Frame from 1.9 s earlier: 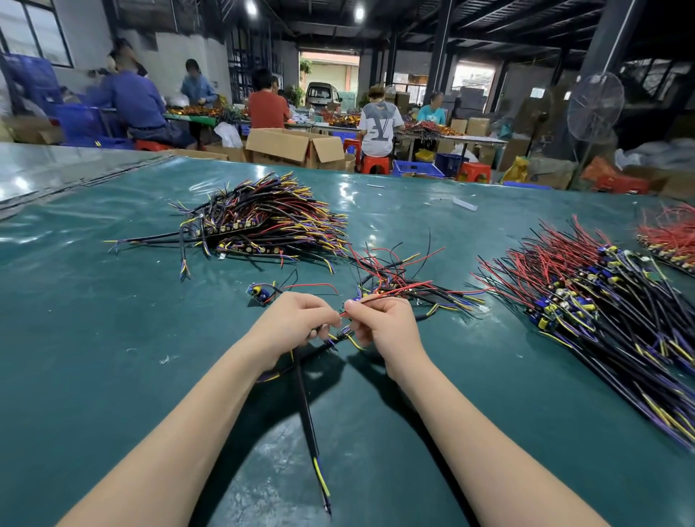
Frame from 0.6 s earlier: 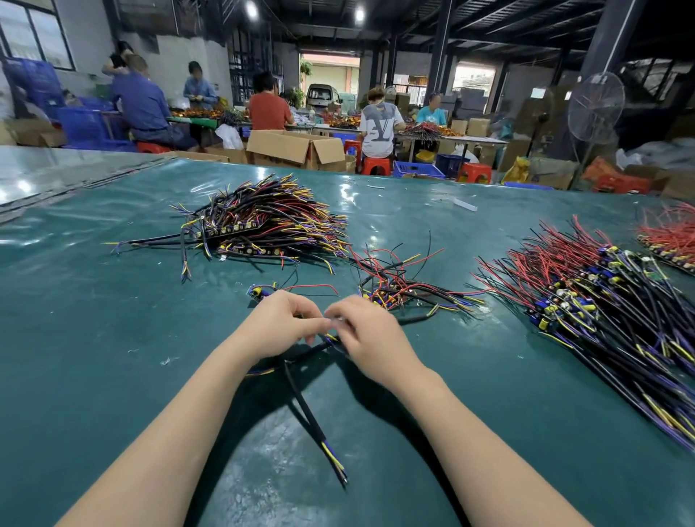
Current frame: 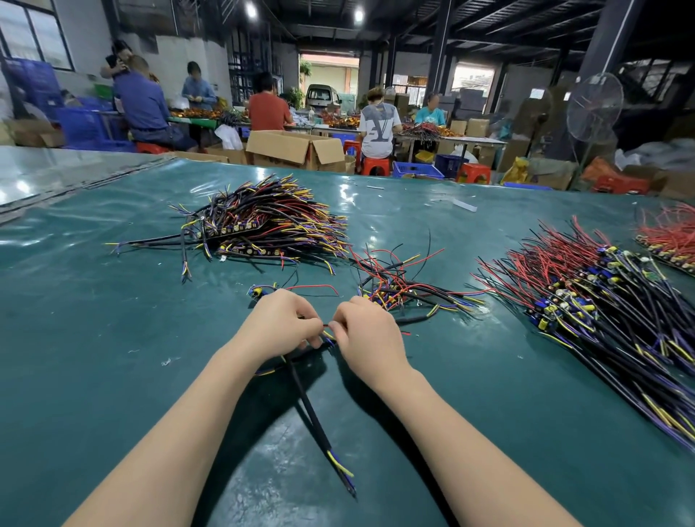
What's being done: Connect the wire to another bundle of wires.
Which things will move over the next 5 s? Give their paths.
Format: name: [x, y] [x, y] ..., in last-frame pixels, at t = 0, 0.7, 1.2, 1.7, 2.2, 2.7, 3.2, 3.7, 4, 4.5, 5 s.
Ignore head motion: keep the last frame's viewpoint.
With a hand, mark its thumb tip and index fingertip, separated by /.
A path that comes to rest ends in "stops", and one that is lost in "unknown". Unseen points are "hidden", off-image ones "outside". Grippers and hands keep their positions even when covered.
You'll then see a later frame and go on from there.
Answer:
black cable with small circuit board and red-black leads: [285, 346] [277, 346] [268, 338] [257, 345] [260, 344] [275, 351] [252, 334] [290, 346] [287, 349] [293, 350] [280, 339]
left hand: [309, 327]/[322, 338] [318, 332]/[314, 338] [301, 327]/[303, 318] [304, 344]/[301, 338] [297, 336]/[303, 331] [317, 340]/[308, 345] [287, 321]/[279, 326] [323, 338]/[326, 342] [326, 350]/[322, 350] [329, 343]/[334, 347] [323, 328]/[309, 336]
right hand: [331, 314]/[337, 316] [353, 326]/[358, 328] [358, 326]/[370, 328] [355, 345]/[374, 343] [378, 327]/[380, 324] [376, 332]/[389, 333] [410, 292]/[418, 295] [331, 329]/[329, 335] [326, 345]/[341, 351] [344, 331]/[344, 335] [334, 335]/[345, 338]

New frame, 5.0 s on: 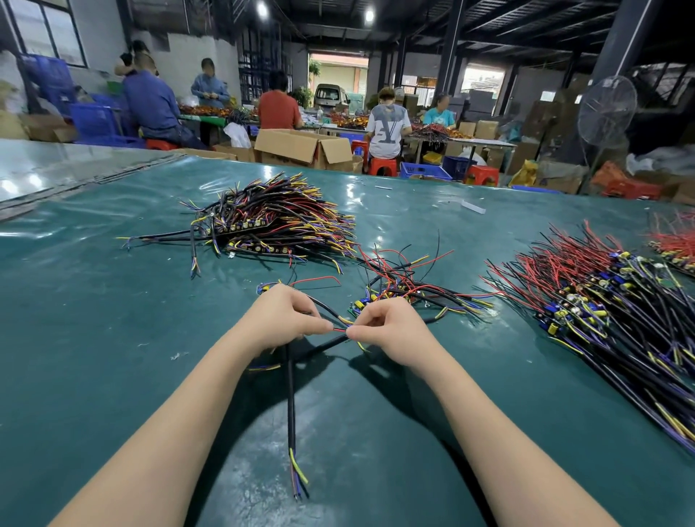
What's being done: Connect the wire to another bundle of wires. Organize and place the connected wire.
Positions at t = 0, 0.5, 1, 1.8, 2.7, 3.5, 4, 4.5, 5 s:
black cable with small circuit board and red-black leads: [288, 337] [279, 335] [278, 341] [261, 336] [274, 340] [287, 346] [271, 346] [268, 315] [330, 321]
left hand: [331, 326]/[317, 334] [328, 326]/[307, 329] [325, 335]/[307, 335] [307, 332]/[290, 332] [315, 336]/[302, 338] [325, 341]/[319, 348] [313, 350]/[300, 347] [299, 284]/[297, 292] [336, 294]/[334, 289]
right hand: [342, 334]/[353, 337] [366, 325]/[382, 332] [371, 329]/[401, 330] [386, 324]/[403, 328] [390, 324]/[403, 330] [347, 334]/[343, 338] [393, 326]/[393, 333] [403, 286]/[398, 298] [322, 331]/[330, 345]

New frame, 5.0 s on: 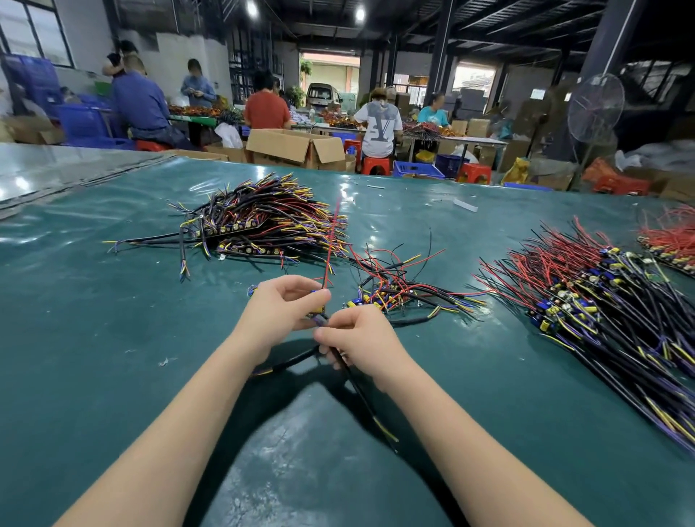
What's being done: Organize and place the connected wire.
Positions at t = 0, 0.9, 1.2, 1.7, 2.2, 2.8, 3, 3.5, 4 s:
black cable with small circuit board and red-black leads: [321, 323] [333, 296] [330, 296] [326, 297] [328, 292] [329, 295] [331, 293] [331, 295] [335, 299]
left hand: [327, 295]/[325, 291] [315, 270]/[311, 268] [307, 271]/[303, 277] [310, 270]/[310, 272] [326, 284]/[322, 271] [328, 283]/[319, 284] [331, 281]/[321, 282] [332, 293]/[326, 284] [334, 292]/[340, 287]
right hand: [313, 333]/[321, 348] [335, 311]/[344, 312] [345, 305]/[337, 303] [337, 312]/[335, 312] [338, 300]/[334, 301] [335, 303]/[332, 304] [340, 300]/[340, 303] [337, 311]/[337, 314] [335, 304]/[337, 314]

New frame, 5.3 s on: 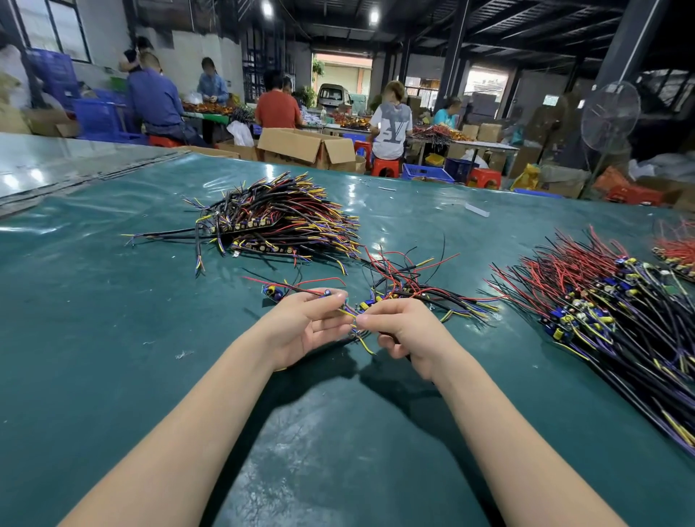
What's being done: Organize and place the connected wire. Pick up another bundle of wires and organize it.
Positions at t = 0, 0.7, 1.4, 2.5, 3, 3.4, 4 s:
black cable with small circuit board and red-black leads: [347, 310] [360, 315] [350, 314] [334, 299] [334, 298] [336, 300] [331, 288]
left hand: [346, 297]/[349, 297] [349, 302]/[352, 299] [354, 314]/[343, 295] [326, 284]/[295, 266] [333, 283]/[337, 283] [340, 290]/[348, 291] [326, 271]/[342, 272]
right hand: [352, 322]/[360, 325] [369, 329]/[381, 327] [352, 322]/[360, 328] [350, 319]/[354, 323] [346, 323]/[349, 322] [347, 321]/[348, 320] [342, 315]/[344, 317]

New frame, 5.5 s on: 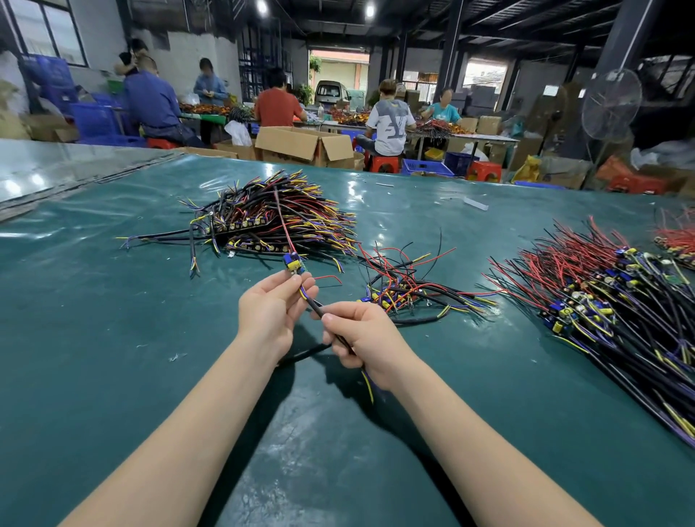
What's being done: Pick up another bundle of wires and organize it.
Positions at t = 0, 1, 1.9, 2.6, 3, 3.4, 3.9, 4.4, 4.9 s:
black cable with small circuit board and red-black leads: [304, 292] [257, 282] [243, 297] [237, 299] [330, 320] [343, 320] [348, 311] [350, 318] [354, 325]
left hand: [300, 278]/[297, 272] [241, 270]/[241, 266] [237, 285]/[229, 279] [237, 282]/[240, 268] [340, 313]/[352, 325] [349, 318]/[359, 330] [352, 313]/[367, 317] [342, 324]/[357, 324] [354, 324]/[362, 332]
right hand: [321, 318]/[309, 315] [328, 325]/[327, 339] [289, 352]/[293, 369] [267, 356]/[293, 384] [357, 285]/[347, 309] [368, 282]/[350, 298] [378, 279]/[367, 284] [377, 286]/[367, 293] [395, 289]/[396, 297]

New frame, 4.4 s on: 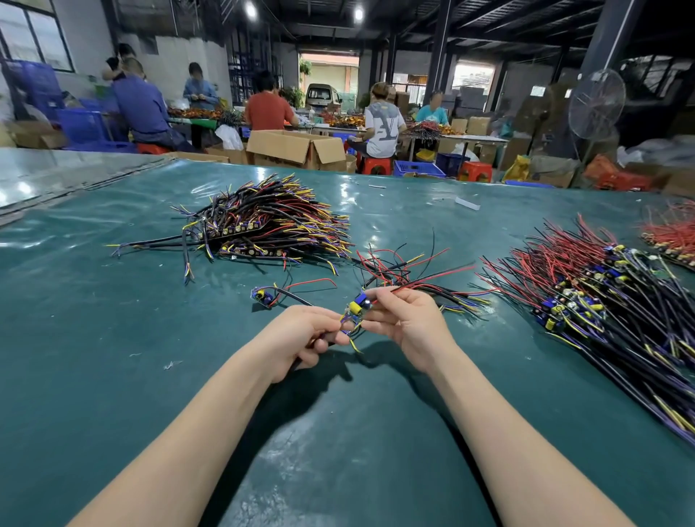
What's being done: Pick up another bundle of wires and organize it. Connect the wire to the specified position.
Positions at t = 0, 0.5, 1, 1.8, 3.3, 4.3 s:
black cable with small circuit board and red-black leads: [345, 322] [350, 328] [336, 317] [353, 319] [357, 308] [386, 291]
left hand: [338, 327]/[352, 327] [350, 327]/[357, 335] [335, 317]/[343, 327] [349, 328]/[354, 340] [356, 312]/[352, 329] [319, 305]/[309, 334]
right hand: [371, 289]/[362, 296] [390, 291]/[391, 299] [457, 259]/[425, 270] [350, 300]/[355, 312] [357, 304]/[367, 290] [393, 288]/[406, 281]

